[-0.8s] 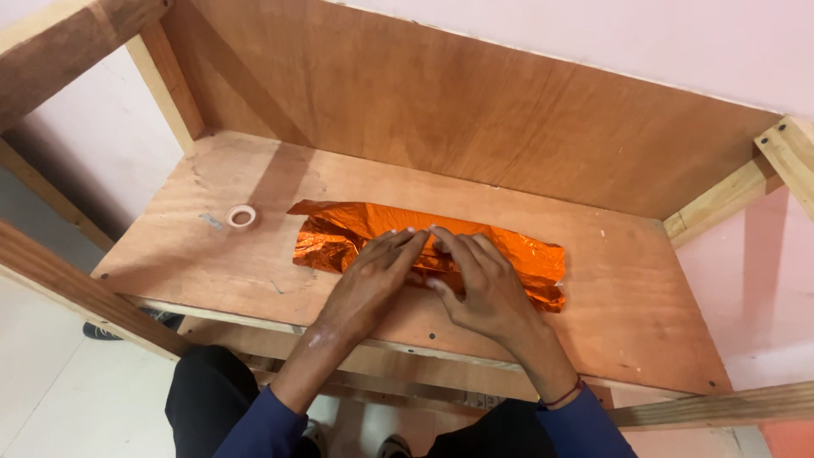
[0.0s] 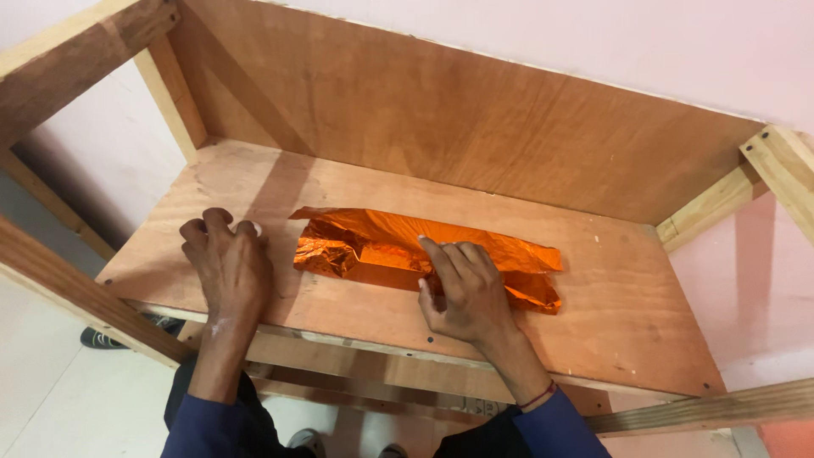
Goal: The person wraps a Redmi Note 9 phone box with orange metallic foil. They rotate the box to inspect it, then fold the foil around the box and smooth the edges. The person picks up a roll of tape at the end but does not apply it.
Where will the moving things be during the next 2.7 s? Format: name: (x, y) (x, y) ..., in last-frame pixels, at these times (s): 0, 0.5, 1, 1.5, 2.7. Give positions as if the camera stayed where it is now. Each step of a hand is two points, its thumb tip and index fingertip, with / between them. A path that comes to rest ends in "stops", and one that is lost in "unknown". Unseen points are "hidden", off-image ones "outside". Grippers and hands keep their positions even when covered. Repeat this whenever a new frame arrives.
small roll of tape: (252, 229) (372, 197) (427, 192) (423, 201) (443, 177)
left hand: (254, 246)/(252, 231) (368, 207)/(369, 200) (424, 198)/(431, 176) (420, 240)/(447, 197) (437, 181)/(435, 169)
right hand: (427, 282)/(426, 236) (426, 281)/(424, 235) (414, 293)/(421, 245) (425, 283)/(437, 236) (477, 227)/(478, 219)

